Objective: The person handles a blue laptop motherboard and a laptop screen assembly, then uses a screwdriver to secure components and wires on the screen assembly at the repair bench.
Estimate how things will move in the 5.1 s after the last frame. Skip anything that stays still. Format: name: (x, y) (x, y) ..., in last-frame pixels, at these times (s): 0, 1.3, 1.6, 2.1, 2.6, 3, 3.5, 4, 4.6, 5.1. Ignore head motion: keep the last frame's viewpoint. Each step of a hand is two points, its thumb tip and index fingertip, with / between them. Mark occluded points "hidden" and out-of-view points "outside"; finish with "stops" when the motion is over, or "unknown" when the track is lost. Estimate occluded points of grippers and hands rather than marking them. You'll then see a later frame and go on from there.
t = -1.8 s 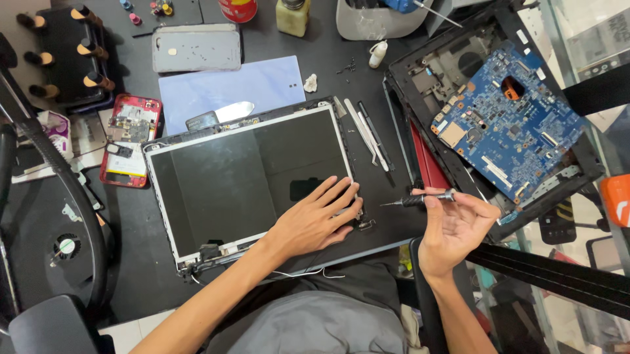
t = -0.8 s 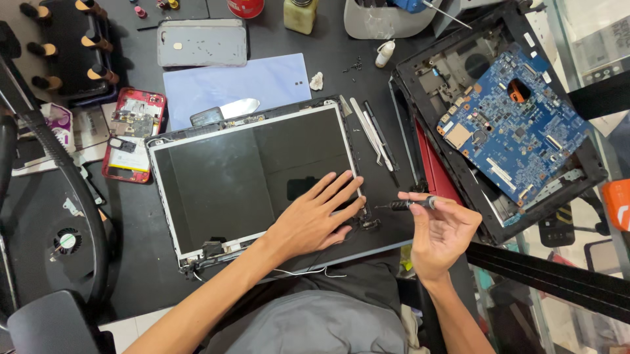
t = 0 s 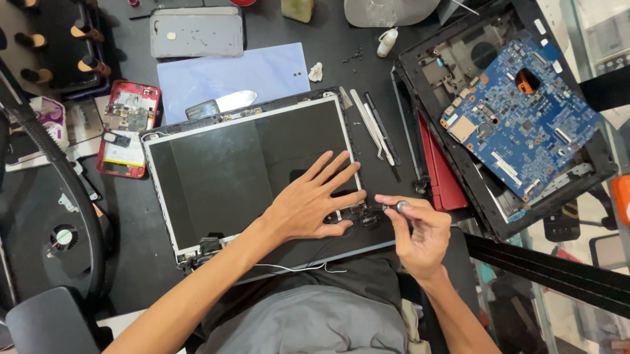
black and silver precision screwdriver: (390, 207) (381, 213) (379, 211) (379, 214) (384, 210) (382, 212) (381, 215) (400, 205) (419, 196) (419, 194)
left hand: (349, 226)/(363, 194) (355, 218)/(362, 193) (354, 216)/(362, 193) (342, 207)/(361, 192) (351, 218)/(361, 191) (352, 214)/(362, 191) (348, 217)/(363, 192) (353, 210)/(354, 186) (353, 232)/(359, 218) (358, 227)/(357, 214)
right hand: (392, 212)/(412, 207) (378, 213)/(397, 213) (382, 215)/(397, 213) (374, 216)/(395, 214) (382, 213)/(403, 214) (384, 216)/(398, 214) (376, 218)/(396, 213) (411, 209)/(434, 206) (433, 201)/(461, 198) (430, 198)/(460, 195)

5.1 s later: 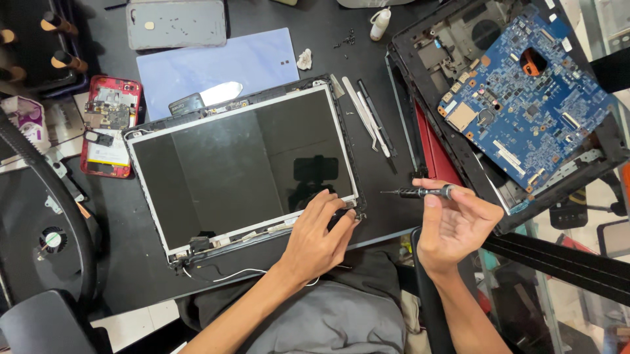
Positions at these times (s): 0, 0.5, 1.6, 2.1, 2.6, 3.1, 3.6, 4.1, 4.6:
black and silver precision screwdriver: (418, 192) (418, 193) (418, 192) (416, 192) (386, 175) (372, 164) (369, 169) stops
left hand: (354, 226)/(353, 213) (356, 225)/(355, 212) (358, 225)/(353, 204) (358, 226)/(354, 208) (356, 226)/(351, 210) (351, 230)/(349, 212) (348, 244)/(351, 220) (332, 236)/(340, 214) (336, 238)/(340, 227)
right hand: (430, 196)/(462, 193) (430, 197)/(462, 194) (431, 194)/(462, 191) (424, 186)/(439, 171) (365, 175)/(364, 158) (351, 165)/(349, 151) (349, 171)/(352, 167) stops

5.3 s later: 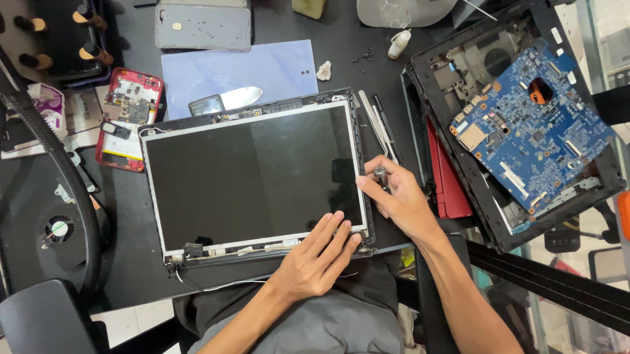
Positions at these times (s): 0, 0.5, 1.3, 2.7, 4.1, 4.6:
black and silver precision screwdriver: (382, 180) (380, 186) (412, 167) (377, 214) (373, 215) (384, 223)
left hand: (343, 253)/(353, 233) (341, 253)/(353, 229) (342, 240)/(355, 218) (345, 239)/(354, 210) (331, 226)/(355, 217) (361, 198)/(370, 194)
right hand: (359, 181)/(362, 179) (358, 191)/(358, 177) (394, 168)/(388, 152) (375, 217)/(396, 212) (378, 214)/(386, 214) (394, 223)/(405, 223)

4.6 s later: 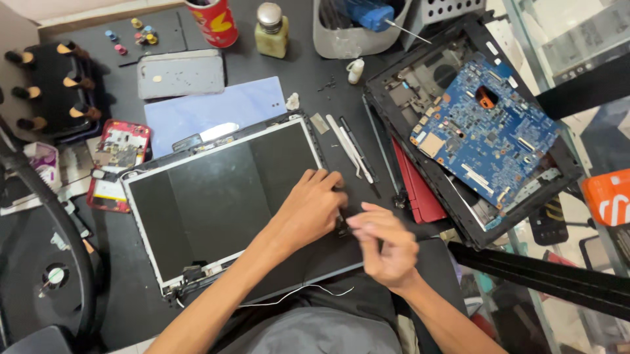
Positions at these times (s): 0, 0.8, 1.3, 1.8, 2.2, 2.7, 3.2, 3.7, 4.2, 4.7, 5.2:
black and silver precision screwdriver: (352, 227) (455, 207) (368, 188) (217, 201) (193, 215) (201, 237) (204, 224) (261, 211) (300, 210) (302, 202) (307, 200)
laptop screen assembly: (232, 202) (232, 202) (232, 202) (232, 202) (232, 202) (232, 202) (232, 202) (243, 199) (243, 200) (262, 204) (262, 206)
long metal hinge bracket: (384, 152) (363, 147) (297, 168) (203, 176) (164, 191) (186, 177) (186, 164) (248, 155) (295, 152) (297, 146) (302, 149)
left hand: (334, 210)/(342, 206) (401, 209)/(395, 192) (327, 266)/(327, 250) (209, 280)/(197, 263) (168, 269)/(160, 256) (180, 275)/(183, 256) (194, 272)/(191, 263) (113, 202)/(94, 190) (137, 195)/(90, 180) (140, 196)/(139, 190) (118, 198)/(131, 204)
right hand: (362, 227)/(369, 225) (473, 200)/(485, 201) (350, 192)/(348, 178) (196, 214)/(197, 210) (171, 233)/(178, 226) (187, 244)/(190, 242) (183, 236)/(191, 240) (239, 219)/(242, 222) (281, 213)/(279, 215) (285, 207)/(283, 209) (291, 202)/(286, 205)

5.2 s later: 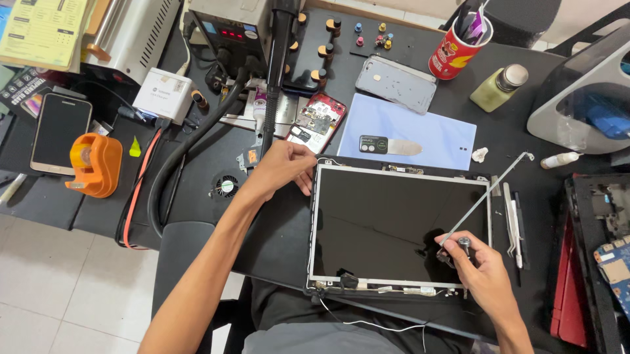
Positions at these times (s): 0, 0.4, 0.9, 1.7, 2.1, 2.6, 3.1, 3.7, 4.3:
black and silver precision screwdriver: (466, 251) (463, 251) (454, 242) (359, 242) (343, 253) (342, 253) (347, 256) (365, 269) hidden
laptop screen assembly: (401, 227) (401, 226) (410, 215) (418, 212) (417, 213) (419, 213) (421, 214) (418, 211) (426, 222)
long metal hinge bracket: (479, 202) (478, 201) (435, 187) (347, 183) (331, 199) (332, 198) (334, 201) (331, 199) (336, 205)
left hand: (314, 160)/(316, 169) (317, 160)/(317, 167) (327, 154)/(338, 158) (333, 195)/(342, 170) (335, 196)/(342, 168) (336, 188)/(344, 165) (338, 190)/(346, 165) (338, 190)/(345, 167) (344, 196)/(338, 178)
right hand: (448, 244)/(436, 242) (446, 245)/(435, 244) (434, 237)/(429, 239) (340, 242)/(341, 238) (326, 254)/(328, 250) (325, 256)/(328, 252) (326, 257)/(331, 253) (345, 273)/(345, 262) (353, 286)/(334, 261)

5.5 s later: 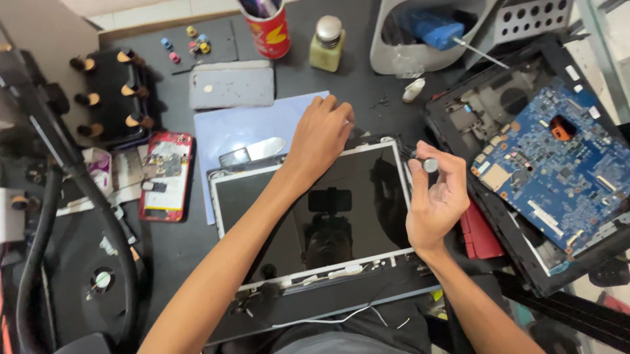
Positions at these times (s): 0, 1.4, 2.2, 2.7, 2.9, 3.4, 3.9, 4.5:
black and silver precision screwdriver: (421, 161) (409, 139) (395, 154) (379, 185) (348, 212) (239, 312) (213, 321) (212, 328)
left hand: (348, 127)/(349, 118) (367, 117)/(358, 117) (354, 169)/(350, 162) (342, 205)/(339, 180) (302, 226)/(287, 178) (215, 294)/(195, 306) (222, 301)/(201, 304) (226, 301)/(202, 303)
right hand: (413, 163)/(422, 155) (427, 140)/(430, 131) (414, 154)/(414, 146) (397, 184)/(399, 176) (365, 212)/(372, 192) (250, 309)/(248, 307) (225, 318)/(219, 318) (219, 335)/(212, 335)

